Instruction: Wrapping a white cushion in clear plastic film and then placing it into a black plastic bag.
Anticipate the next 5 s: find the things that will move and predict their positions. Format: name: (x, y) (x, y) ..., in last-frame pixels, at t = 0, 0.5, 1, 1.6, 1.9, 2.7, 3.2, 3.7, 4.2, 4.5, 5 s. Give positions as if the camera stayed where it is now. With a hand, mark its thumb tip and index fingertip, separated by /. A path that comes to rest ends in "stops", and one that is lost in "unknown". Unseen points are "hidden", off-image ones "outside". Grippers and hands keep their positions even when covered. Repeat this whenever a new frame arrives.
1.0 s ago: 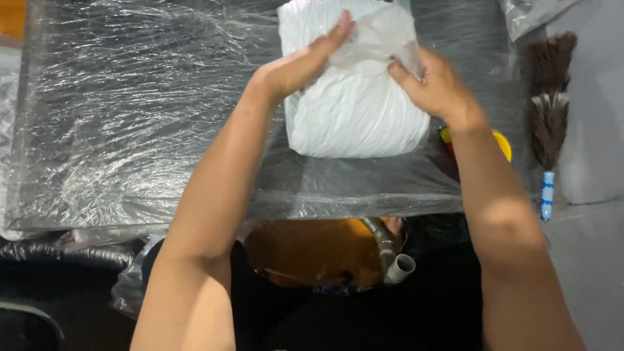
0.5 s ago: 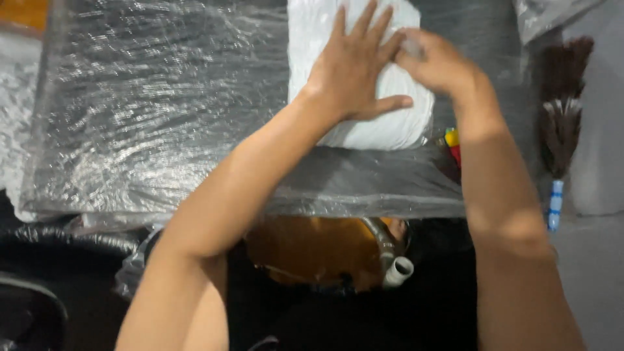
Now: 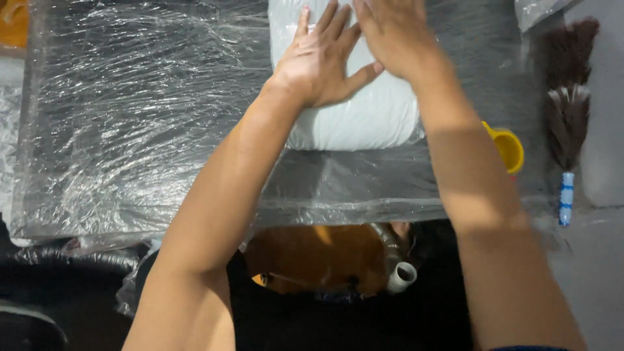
white cushion wrapped in clear plastic: (346, 68) (338, 62) (335, 59) (338, 63) (343, 86) (316, 169) (320, 170) (317, 161) stops
left hand: (379, 67)/(353, 23) (327, 9)/(243, 0) (325, 18)/(274, 24) (324, 29)/(280, 34) (327, 90)/(264, 63) (292, 140)/(246, 130) (288, 137)/(250, 132) (333, 162)/(325, 115) (341, 199)/(301, 154) (339, 189)/(300, 151) (295, 141)/(284, 127)

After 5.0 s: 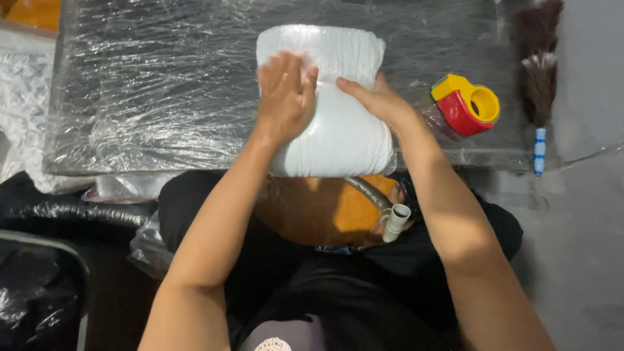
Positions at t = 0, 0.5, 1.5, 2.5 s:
white cushion wrapped in clear plastic: (327, 99) (321, 105) (333, 112) (328, 113)
left hand: (313, 73)/(303, 67) (299, 60)/(251, 80) (315, 152)/(258, 108) (299, 125)/(249, 94)
right hand: (343, 86)/(361, 78) (329, 93)/(361, 76) (355, 115)/(369, 96) (357, 126)/(380, 96)

